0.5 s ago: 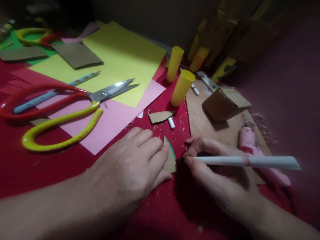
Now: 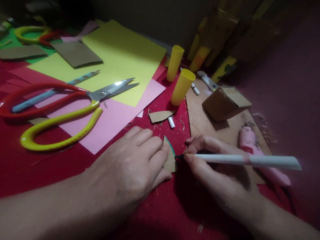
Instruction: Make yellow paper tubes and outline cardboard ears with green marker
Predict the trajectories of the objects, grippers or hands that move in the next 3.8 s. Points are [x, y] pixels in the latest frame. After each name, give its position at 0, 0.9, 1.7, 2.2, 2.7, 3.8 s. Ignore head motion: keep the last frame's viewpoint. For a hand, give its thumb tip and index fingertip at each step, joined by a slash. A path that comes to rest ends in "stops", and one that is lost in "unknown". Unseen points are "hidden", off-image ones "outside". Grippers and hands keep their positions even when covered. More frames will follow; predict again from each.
white marker with green tip: [239, 159] [239, 161] [243, 167] [253, 165] [245, 168] [250, 173]
right hand: [189, 153]/[190, 165] [188, 154]/[188, 163] [192, 162]/[194, 176] [195, 158]/[198, 173] [190, 161]/[193, 174] [196, 164]/[197, 180]

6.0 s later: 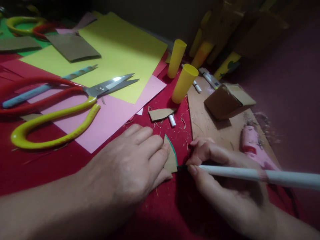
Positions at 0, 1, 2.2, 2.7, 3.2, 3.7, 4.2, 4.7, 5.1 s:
white marker with green tip: [254, 175] [256, 176] [245, 168] [251, 173] [253, 176] [254, 179] [262, 167] [225, 154] [222, 155]
left hand: [174, 162]/[164, 158] [173, 165]/[162, 159] [175, 163]/[167, 155] [171, 161]/[166, 155] [172, 165]/[166, 155] [173, 164]/[165, 157] [173, 164]/[167, 156] [172, 162]/[170, 154] [173, 163]/[168, 157]
right hand: [191, 163]/[197, 180] [194, 162]/[196, 180] [191, 153]/[191, 165] [192, 158]/[194, 174] [192, 163]/[197, 178] [194, 165]/[197, 184] [194, 155]/[199, 160] [182, 144]/[184, 151] [180, 143]/[182, 151]

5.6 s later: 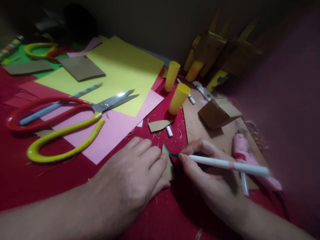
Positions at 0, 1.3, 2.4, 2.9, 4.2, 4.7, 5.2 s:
white marker with green tip: [222, 164] [208, 159] [207, 159] [212, 158] [231, 161] [226, 167] [218, 170]
right hand: [182, 154]/[185, 164] [174, 152]/[175, 154] [175, 151]/[175, 152] [176, 150]/[178, 156] [190, 146]/[192, 142] [186, 155]/[188, 159] [185, 157]/[183, 162]

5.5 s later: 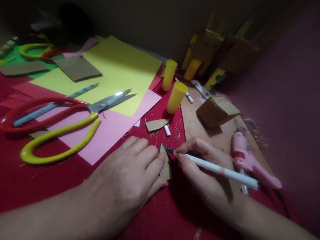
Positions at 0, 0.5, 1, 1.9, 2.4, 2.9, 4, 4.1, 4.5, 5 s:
white marker with green tip: [213, 168] [224, 160] [226, 161] [228, 165] [223, 167] [224, 169] [227, 172] [227, 172] [229, 174] [231, 175]
right hand: [180, 154]/[178, 159] [184, 149]/[187, 153] [185, 148]/[190, 148] [188, 164]/[193, 169] [186, 164]/[188, 170] [188, 166]/[188, 172] [190, 170]/[191, 177] [190, 171]/[191, 178] [192, 173]/[192, 181] [191, 176]/[195, 185]

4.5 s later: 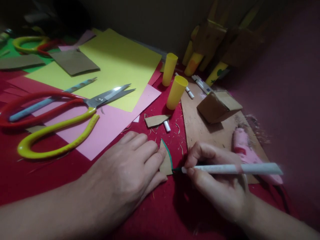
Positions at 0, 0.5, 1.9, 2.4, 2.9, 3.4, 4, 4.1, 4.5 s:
white marker with green tip: [230, 169] [231, 170] hidden [112, 118] [132, 142] [133, 145] [133, 149] stops
left hand: [169, 167]/[164, 161] [168, 166]/[163, 161] [151, 142]/[162, 140] [155, 129]/[153, 134] [161, 141]/[162, 147] [162, 142]/[164, 149] [160, 145]/[161, 150] [159, 143]/[160, 151] [161, 142]/[164, 149]
right hand: [191, 168]/[192, 176] [190, 171]/[195, 180] [190, 168]/[172, 166] [172, 176]/[160, 171] [168, 172]/[158, 168] [169, 173]/[161, 172] [169, 173]/[162, 176] stops

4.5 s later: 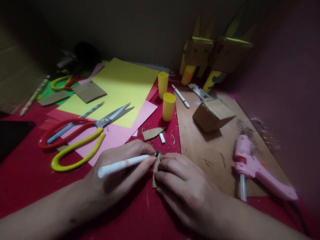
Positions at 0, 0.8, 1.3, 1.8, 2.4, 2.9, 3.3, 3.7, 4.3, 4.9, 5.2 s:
white marker with green tip: [129, 163] [127, 167] [128, 166] [128, 165] [129, 167] [128, 166] [129, 168] [128, 170] stops
left hand: [151, 156]/[155, 162] [151, 160]/[154, 166] [150, 159]/[154, 165] [150, 158]/[154, 164] [151, 160]/[156, 165] [148, 159]/[154, 164] [151, 161]/[156, 165] [149, 162]/[154, 167] [149, 161]/[154, 165] [148, 163]/[153, 168] [148, 163]/[154, 165]
right hand: [162, 183]/[154, 187] [162, 183]/[156, 185] [162, 184]/[156, 185] [162, 184]/[155, 183] [162, 184]/[156, 186] [162, 182]/[155, 187] [162, 183]/[155, 186] [162, 183]/[156, 188] [164, 184]/[158, 190] [163, 186]/[156, 185] [163, 186]/[160, 191]

